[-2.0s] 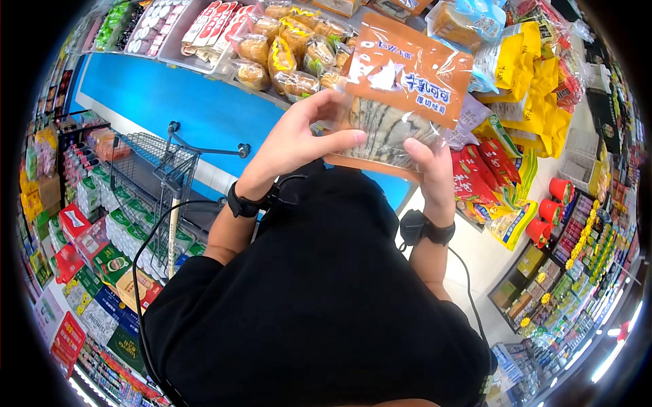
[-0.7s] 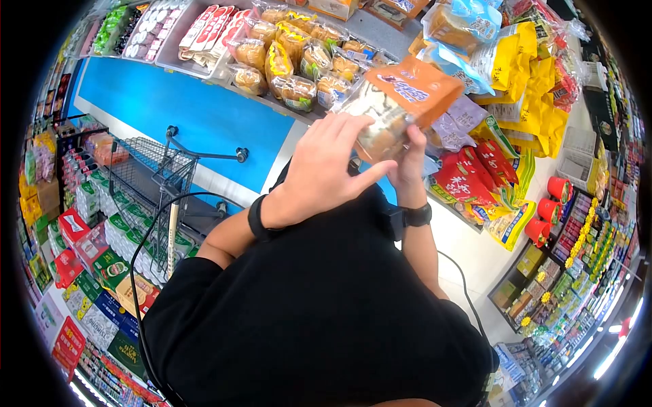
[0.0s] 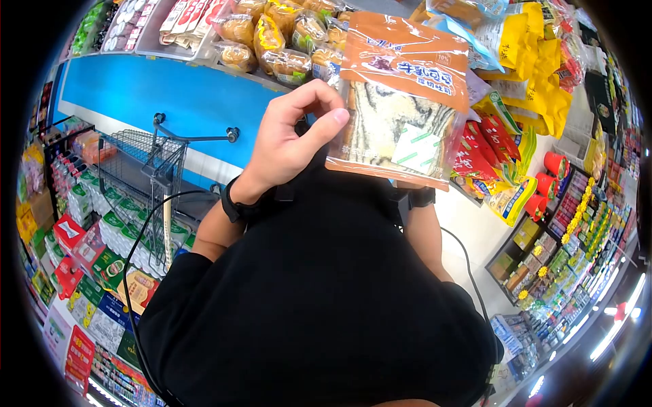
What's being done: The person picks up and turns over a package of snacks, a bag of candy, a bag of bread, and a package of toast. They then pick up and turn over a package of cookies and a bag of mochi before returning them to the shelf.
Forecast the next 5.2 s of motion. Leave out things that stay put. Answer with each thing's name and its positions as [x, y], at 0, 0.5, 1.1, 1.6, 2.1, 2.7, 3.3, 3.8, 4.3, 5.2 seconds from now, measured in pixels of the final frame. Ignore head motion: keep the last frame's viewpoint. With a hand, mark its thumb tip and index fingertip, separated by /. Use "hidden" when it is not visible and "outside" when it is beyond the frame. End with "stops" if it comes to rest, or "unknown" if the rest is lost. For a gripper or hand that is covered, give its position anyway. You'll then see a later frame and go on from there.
brown package of marbled cocoa toast: [399, 102] [313, 82] [307, 88] [294, 102] [285, 87] [255, 151] [253, 141] [255, 142] [253, 130] [244, 130]
left hand: [344, 113]/[338, 116] [303, 147]/[285, 56] [232, 115]/[253, 51] [244, 80]/[269, 70] [245, 93]/[264, 89] [240, 123]/[233, 134] [212, 138]/[214, 146] [218, 146]/[221, 149] [217, 129]/[218, 137] [210, 124]/[211, 137]
right hand: [453, 111]/[421, 80] [337, 86]/[338, 55] [390, 93]/[354, 69] [351, 102]/[317, 94] [335, 100]/[316, 88] [309, 131]/[306, 150] [325, 150]/[303, 143] [328, 171]/[321, 137] [318, 166]/[314, 133] [296, 159]/[293, 153]

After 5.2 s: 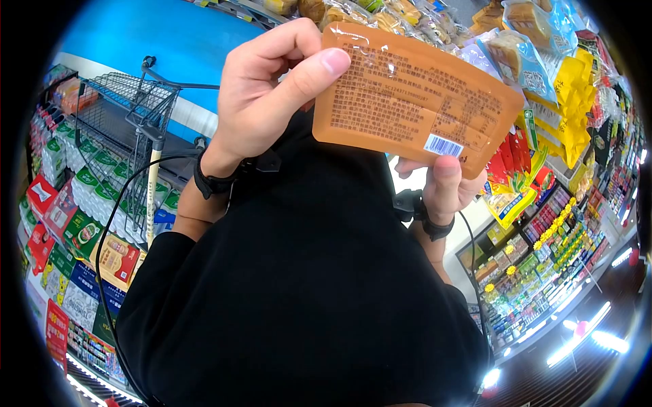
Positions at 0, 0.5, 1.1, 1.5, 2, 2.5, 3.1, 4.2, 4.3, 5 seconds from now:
brown package of marbled cocoa toast: [416, 98] [409, 106] [397, 71] [414, 57] [414, 28] outside outside stops
left hand: [339, 59]/[321, 80] [338, 65]/[314, 84] [363, 135]/[336, 136] [350, 87]/[338, 68] [352, 26]/[352, 5] [295, 51]/[288, 38] [272, 70]/[263, 63] [308, 91]/[303, 80] [282, 87]/[278, 78] [100, 110]/[99, 108]
right hand: [445, 155]/[417, 138] [427, 151]/[409, 145] [485, 100]/[428, 63] [425, 105]/[430, 71] [419, 54]/[446, 27] outside outside/[486, 3] [319, 91]/[320, 67] [288, 86]/[287, 61] [73, 137]/[74, 117]

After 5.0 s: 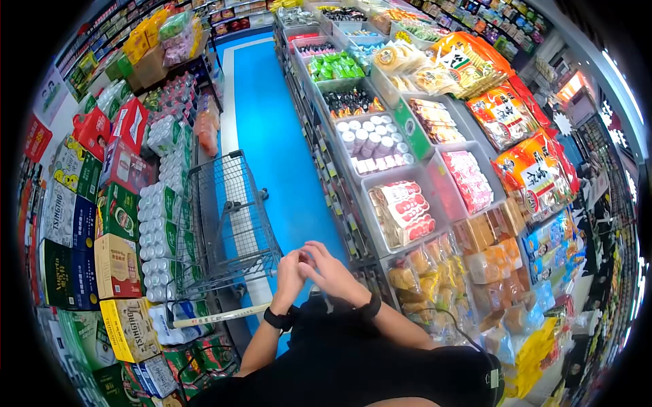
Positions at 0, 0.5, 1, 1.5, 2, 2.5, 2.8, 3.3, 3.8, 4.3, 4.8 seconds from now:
left hand: [309, 260]/[307, 257] [346, 210]/[344, 208] [343, 169]/[342, 168] [273, 116]/[271, 117] [252, 106]/[253, 107] [237, 176]/[235, 185] [250, 211]/[250, 223] [294, 222]/[296, 235] [278, 213]/[279, 226] [239, 187]/[242, 198] [230, 130]/[232, 141]
right hand: [305, 263]/[307, 247] [344, 209]/[344, 198] [340, 153]/[344, 151] [264, 97]/[269, 97] [243, 96]/[247, 97] [280, 99]/[283, 102] [335, 139]/[337, 145] [328, 131]/[329, 137] [316, 125]/[317, 130] [282, 110]/[283, 114] [266, 93]/[267, 97]

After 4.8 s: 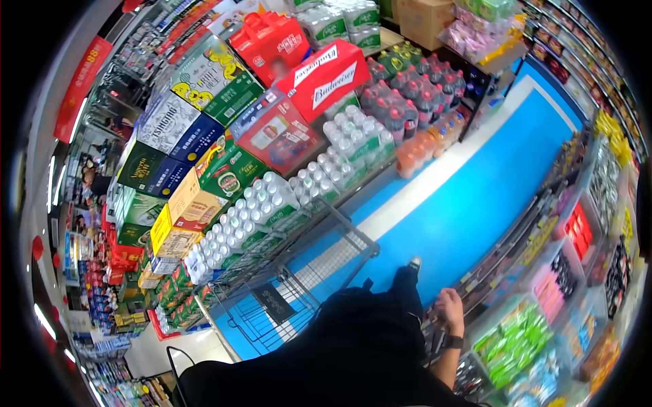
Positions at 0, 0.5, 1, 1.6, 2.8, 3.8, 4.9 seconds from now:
left hand: [296, 346]/[295, 343] [350, 260]/[352, 261] [400, 165]/[401, 169] [466, 128]/[462, 131] [557, 61]/[557, 64] [530, 7]/[531, 10] unknown
right hand: [443, 289]/[442, 289] [486, 227]/[483, 228] [493, 203]/[491, 207] [513, 203]/[509, 205] [569, 118]/[567, 119] [565, 24]/[565, 25] unknown

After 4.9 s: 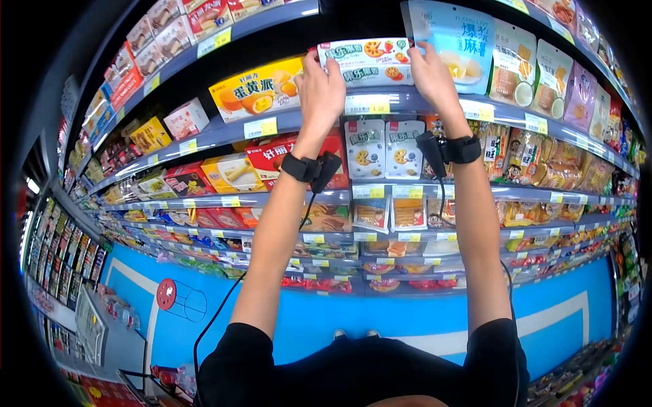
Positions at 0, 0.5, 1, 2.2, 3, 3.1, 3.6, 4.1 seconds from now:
white and red fruit cookie package: [365, 52] [368, 53] [351, 55] [364, 239] [351, 259] [352, 261] [372, 262] [389, 270]
left hand: [333, 58]/[317, 53] [340, 67]/[317, 43] [317, 77]/[308, 53] [343, 245]/[342, 225] [324, 262]/[324, 237] [326, 264]/[323, 243] [339, 257]/[337, 240] [356, 277]/[348, 241]
right hand: [413, 45]/[421, 42] [405, 55]/[427, 44] [396, 74]/[418, 31] [380, 272]/[393, 248] [382, 267]/[391, 254] [387, 262]/[389, 256] [405, 281]/[416, 261] [417, 286]/[434, 263]

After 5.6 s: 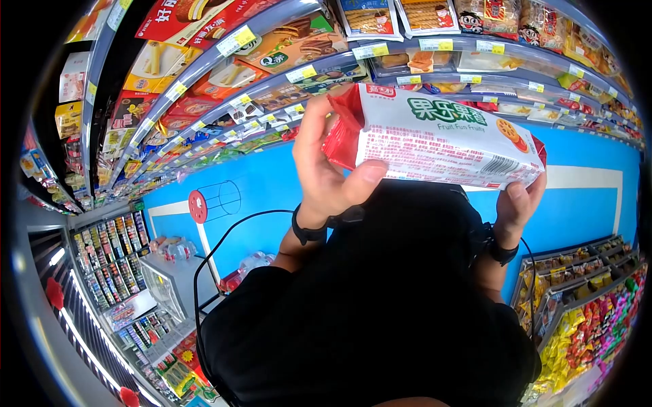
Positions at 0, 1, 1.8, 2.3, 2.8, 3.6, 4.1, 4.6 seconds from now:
white and red fruit cookie package: [438, 138] [437, 134] [433, 140] [430, 132] [444, 134] [435, 106] hidden hidden
left hand: [382, 163]/[344, 81] [382, 160]/[342, 79] [377, 161]/[345, 88] [371, 149]/[344, 91] [374, 158]/[358, 86] [359, 123]/[352, 98] unknown
right hand: [514, 184]/[520, 129] [515, 180]/[522, 125] [512, 181]/[521, 128] [503, 164]/[507, 127] [514, 151]/[511, 99] [500, 130]/[527, 87] unknown

